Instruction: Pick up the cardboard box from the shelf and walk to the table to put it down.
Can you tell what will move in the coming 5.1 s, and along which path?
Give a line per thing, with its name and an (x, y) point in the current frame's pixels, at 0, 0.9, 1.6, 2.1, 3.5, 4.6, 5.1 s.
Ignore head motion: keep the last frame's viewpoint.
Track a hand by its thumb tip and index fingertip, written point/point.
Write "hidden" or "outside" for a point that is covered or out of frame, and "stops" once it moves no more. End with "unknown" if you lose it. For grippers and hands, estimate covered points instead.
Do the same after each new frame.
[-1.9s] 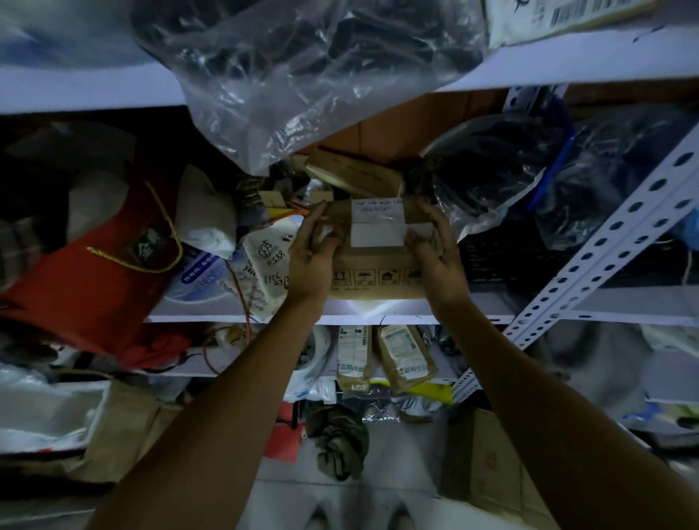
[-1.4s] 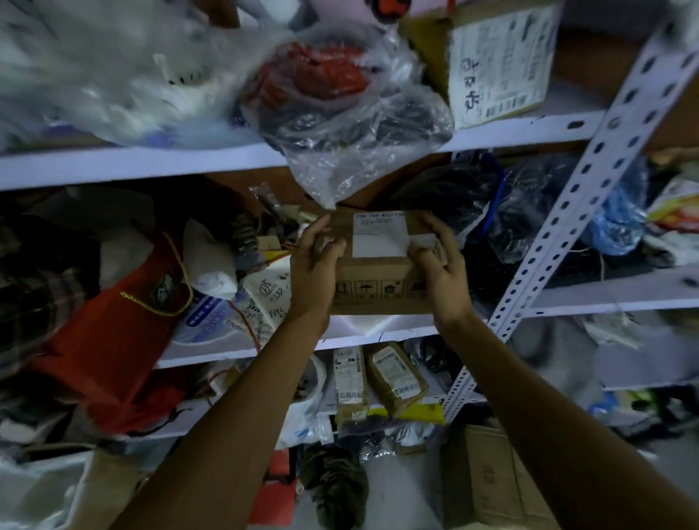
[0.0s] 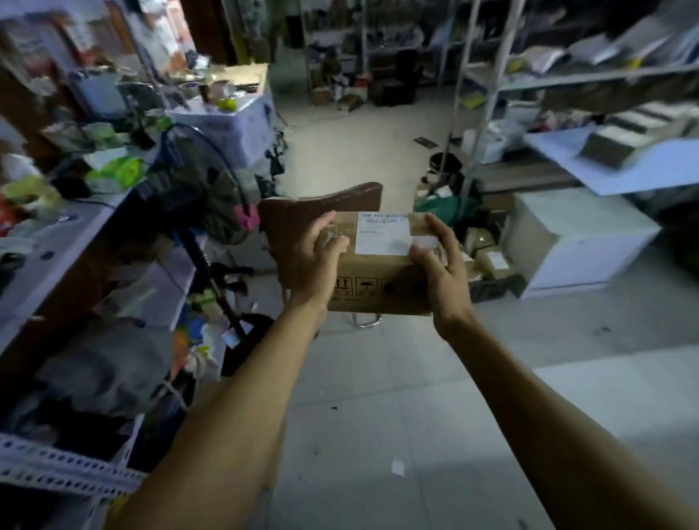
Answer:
taped cardboard box with white label and handling symbols: (381, 262) (545, 206) outside outside outside outside outside
left hand: (345, 238)/(340, 214) (528, 195)/(534, 184) (692, 201)/outside outside outside outside outside
right hand: (411, 248)/(422, 215) (575, 224)/(598, 210) outside outside outside outside outside

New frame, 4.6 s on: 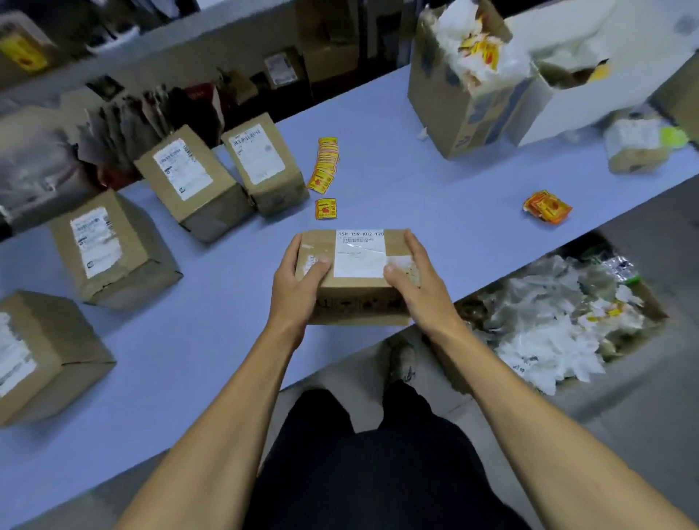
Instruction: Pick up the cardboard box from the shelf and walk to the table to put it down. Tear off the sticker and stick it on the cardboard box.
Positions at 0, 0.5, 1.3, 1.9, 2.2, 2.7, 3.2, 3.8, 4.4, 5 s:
taped cardboard box with white label and handling symbols: (357, 274) (292, 244) (292, 231) (295, 230) (295, 229) (294, 233) stops
yellow and red fragile sticker: (325, 208) (325, 208) (325, 208) (329, 210) (333, 197) (337, 214) (324, 187) (265, 180) (255, 175) (275, 171)
left hand: (323, 257)/(301, 232) (272, 259)/(243, 245) (313, 229)/(293, 210) (315, 231)/(294, 210) (315, 227)/(294, 208) (315, 231)/(294, 209) (307, 199)/(298, 195) (281, 180)/(278, 176) (271, 174)/(265, 164) (273, 167)/(243, 162)
right hand: (386, 265)/(406, 228) (319, 250)/(327, 205) (340, 203)/(337, 193) (328, 206)/(332, 201) (334, 192)/(336, 191) (339, 205)/(343, 206) (326, 180)/(327, 182) (288, 182)/(286, 186) (283, 181)/(276, 185) (285, 177)/(281, 181)

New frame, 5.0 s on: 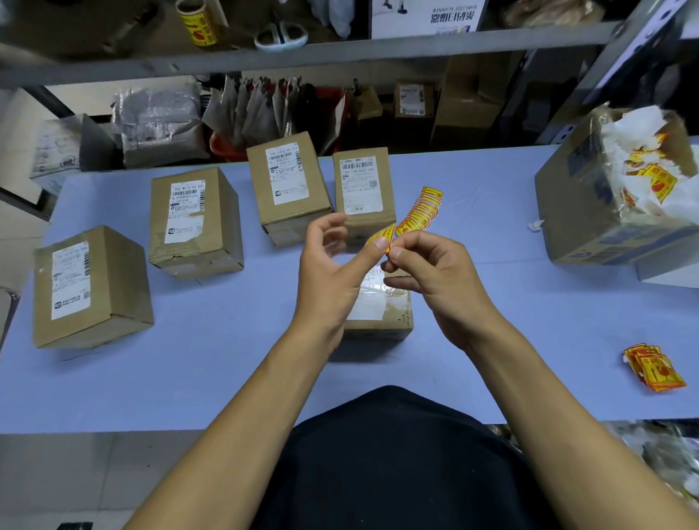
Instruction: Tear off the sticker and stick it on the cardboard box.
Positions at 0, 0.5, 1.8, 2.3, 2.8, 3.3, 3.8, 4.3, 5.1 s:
left hand: (383, 239)/(354, 219) (381, 246)/(392, 228) (383, 250)/(390, 224) (383, 246)/(393, 229) (383, 256)/(395, 241) (392, 253)/(404, 233) (388, 252)/(395, 236) stops
right hand: (390, 252)/(386, 258) (390, 247)/(380, 251) (397, 243)/(388, 249) (394, 243)/(389, 251) (398, 252)/(394, 257) (405, 249)/(402, 254) (401, 252)/(397, 257) (400, 251)/(396, 257) (402, 252)/(402, 258)

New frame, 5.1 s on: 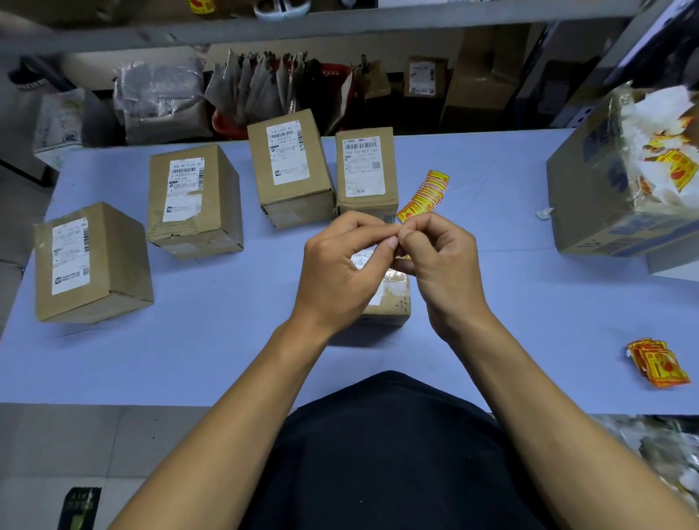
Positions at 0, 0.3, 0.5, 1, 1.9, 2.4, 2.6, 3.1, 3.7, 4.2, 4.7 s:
taped cardboard box with white label and handling symbols: (379, 295) (379, 295) (379, 295) (379, 295) (379, 295) (379, 295) (379, 295) (379, 295) (379, 295) (379, 295) (360, 289)
yellow and red fragile sticker: hidden hidden (395, 236) (382, 228) (382, 248) (383, 266) (392, 263) (396, 290) stops
white sticker backing paper: hidden hidden hidden (432, 238) hidden hidden hidden hidden hidden hidden (439, 297)
left hand: (387, 236)/(395, 223) (389, 235)/(399, 230) (385, 236)/(392, 237) (353, 231)/(364, 234) (355, 249)/(365, 253) (353, 253)/(362, 257) (365, 263)/(371, 265) (377, 288)/(379, 299) (378, 297)/(372, 307) (381, 289)/(361, 282) (369, 294)/(359, 257)
right hand: (398, 235)/(398, 242) (398, 237)/(399, 246) (397, 240)/(398, 249) (447, 249)/(444, 261) (436, 287)/(436, 278) (400, 260)/(398, 260) (392, 268)/(395, 268) (399, 289)/(408, 294) (406, 291)/(409, 301) (406, 291)/(416, 295) (383, 296)/(389, 280)

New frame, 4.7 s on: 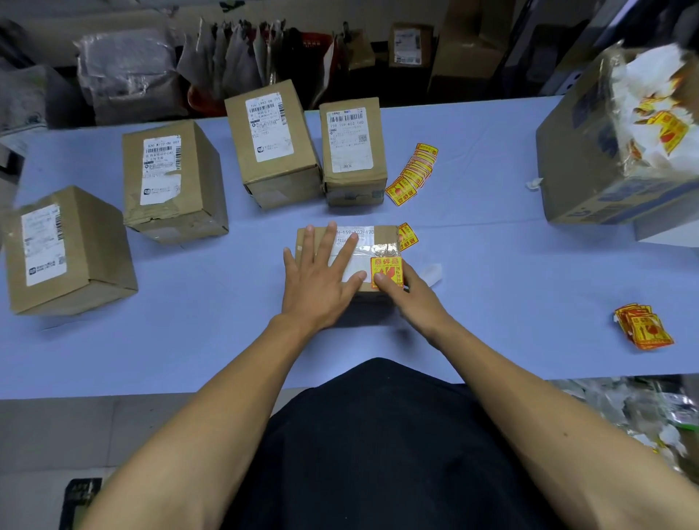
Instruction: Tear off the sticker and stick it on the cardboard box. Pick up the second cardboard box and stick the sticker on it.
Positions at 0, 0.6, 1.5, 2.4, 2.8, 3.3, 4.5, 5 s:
taped cardboard box with white label and handling symbols: (351, 262) (346, 258) (506, 183) (496, 187) stops
small cardboard box with barcode label: (353, 151) (353, 151) (353, 151) (353, 151) (353, 151) (354, 155) (352, 181) (342, 260)
yellow and red fragile sticker: (387, 272) (384, 272) (539, 201) (538, 189) stops
left hand: (361, 271)/(349, 234) (317, 239)/(311, 233) (487, 154)/(479, 157) (372, 169)/(359, 142) (348, 148)/(339, 120) (359, 138)/(348, 121) (341, 157)/(336, 149) (329, 244)/(325, 230)
right hand: (375, 273)/(380, 257) (380, 234)/(387, 229) (547, 168)/(533, 173) (435, 155)/(440, 138) (370, 145)/(378, 124) (368, 148)/(375, 122) (364, 151)/(377, 136) (351, 231)/(364, 208)

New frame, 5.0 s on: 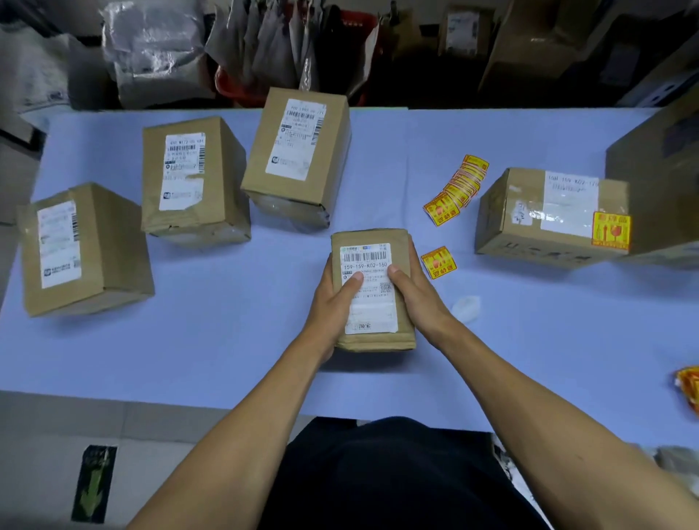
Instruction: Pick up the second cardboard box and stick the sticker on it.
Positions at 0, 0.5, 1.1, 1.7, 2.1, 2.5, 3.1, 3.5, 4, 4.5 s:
small cardboard box with barcode label: (372, 290) (371, 304) (372, 304) (374, 338) stops
yellow and red fragile sticker: (438, 262) (438, 262) (436, 260) (411, 284) (377, 288) (373, 284) (369, 282) (393, 281) (403, 308) (393, 303)
white sticker backing paper: hidden hidden hidden hidden hidden hidden hidden hidden (413, 325) (468, 322)
left hand: (360, 274)/(357, 256) (360, 287)/(332, 252) (392, 295)/(379, 252) (401, 287)/(404, 291) (388, 282)/(399, 281) (383, 280)/(393, 292) (383, 279)/(391, 283) (386, 284)/(395, 286) (392, 309)/(403, 324) (364, 309)/(374, 317)
right hand: (387, 265)/(402, 234) (407, 272)/(408, 255) (434, 270)/(451, 258) (401, 304)/(404, 297) (398, 290)/(398, 296) (404, 284)/(397, 299) (398, 282)/(395, 298) (404, 279)/(396, 295) (421, 309)/(415, 323) (476, 324)/(470, 336)

